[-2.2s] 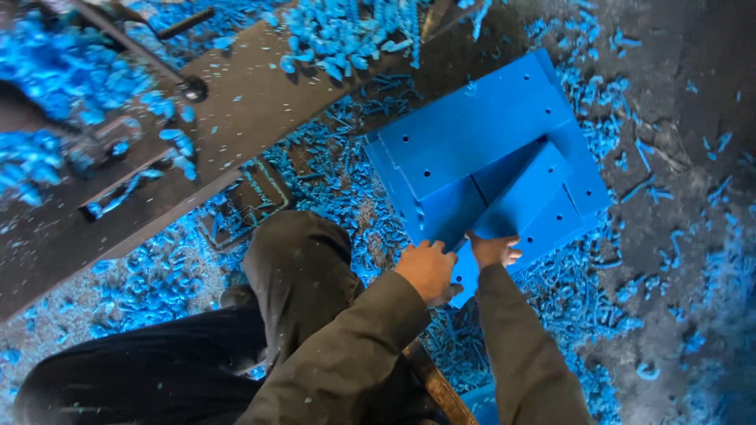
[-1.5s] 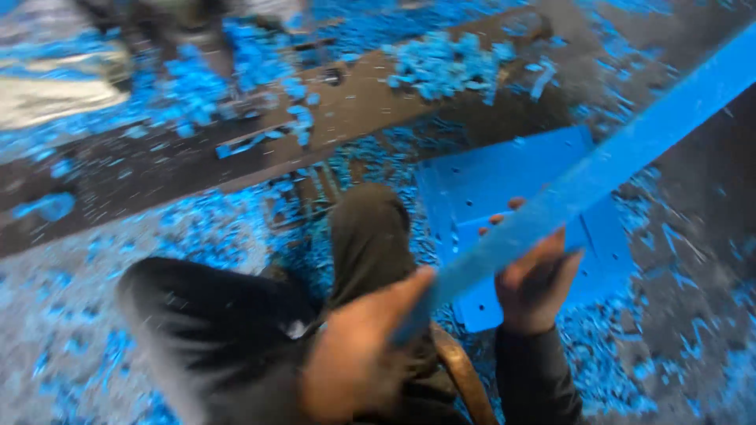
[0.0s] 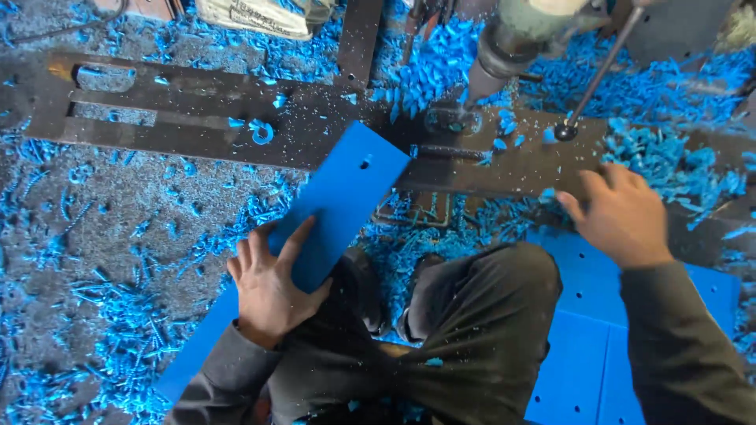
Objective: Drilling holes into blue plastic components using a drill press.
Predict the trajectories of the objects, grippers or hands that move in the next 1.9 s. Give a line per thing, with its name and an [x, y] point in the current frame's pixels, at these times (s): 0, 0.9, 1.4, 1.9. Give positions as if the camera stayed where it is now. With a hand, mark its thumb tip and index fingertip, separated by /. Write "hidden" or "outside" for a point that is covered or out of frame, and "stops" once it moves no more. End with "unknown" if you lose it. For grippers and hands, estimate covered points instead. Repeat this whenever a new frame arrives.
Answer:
long blue plastic plate with holes: [295, 246] [315, 227] [363, 182] [367, 172]
drill press feed handle: [605, 68] [675, 36] [628, 47] outside
left hand: [327, 284]/[309, 218] [405, 223]/[401, 159] [452, 171]/[442, 110] [456, 154]/[443, 101]
right hand: [560, 197]/[586, 178] outside [635, 64]/[596, 93] [607, 17]/[583, 30]

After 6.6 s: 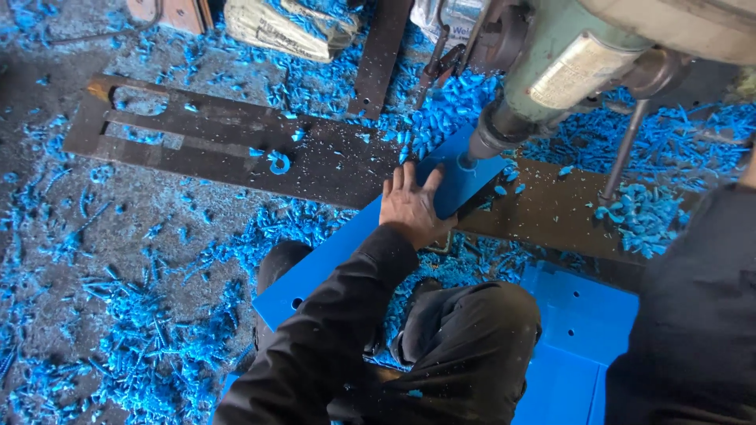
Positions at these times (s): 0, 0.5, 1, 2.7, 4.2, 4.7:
long blue plastic plate with holes: [369, 226] [369, 226] [364, 220] [421, 171] [364, 224] [364, 223]
drill press feed handle: hidden hidden [626, 88] [688, 81] hidden hidden
left hand: [455, 220]/[441, 163] [453, 219]/[440, 162] [451, 214]/[436, 160] [404, 173]/[409, 159] [452, 213]/[435, 158] [453, 212]/[436, 158]

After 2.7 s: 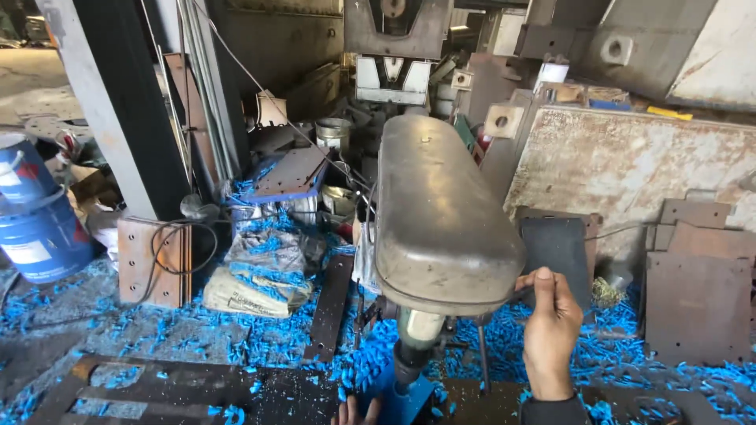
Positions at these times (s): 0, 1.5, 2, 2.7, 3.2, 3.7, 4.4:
long blue plastic plate with holes: [390, 404] outside stops
drill press feed handle: [496, 309] hidden hidden [523, 311] [519, 314] [521, 311] [520, 317]
left hand: [375, 409]/[377, 393] outside/[386, 385] stops

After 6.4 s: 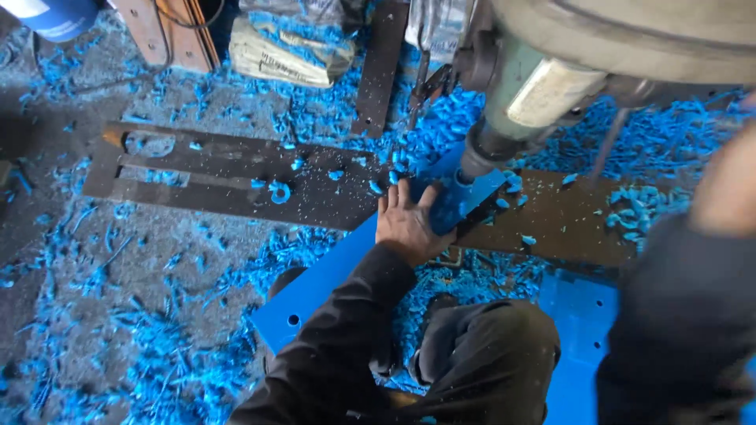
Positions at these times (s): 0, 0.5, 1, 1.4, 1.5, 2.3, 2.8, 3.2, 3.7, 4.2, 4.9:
long blue plastic plate with holes: [367, 243] [368, 246] [368, 258] [290, 313] [283, 306] [385, 249] [271, 304] [294, 339] [338, 302] [342, 289] [376, 258]
drill press feed handle: [638, 100] [648, 130] [636, 155] [662, 388] [662, 388] [662, 388] [662, 388] [614, 187] [626, 178] [630, 147] [627, 148]
left hand: [453, 236]/[437, 181] [457, 239]/[440, 183] [452, 250]/[436, 191] [402, 322]/[422, 298] [399, 320]/[418, 298] [371, 322]/[312, 292] [286, 372]/[247, 290] [336, 369]/[324, 289] [406, 312]/[397, 243] [427, 287]/[412, 225] [459, 252]/[438, 191]
right hand: outside/[755, 106] [640, 60]/[615, 80] [632, 223]/[597, 211] [404, 323]/[410, 290] [362, 334]/[369, 286] [375, 313]/[398, 267] [400, 234]/[414, 195] [554, 254]/[581, 234] outside [677, 35]/[641, 38] [625, 170]/[598, 177]

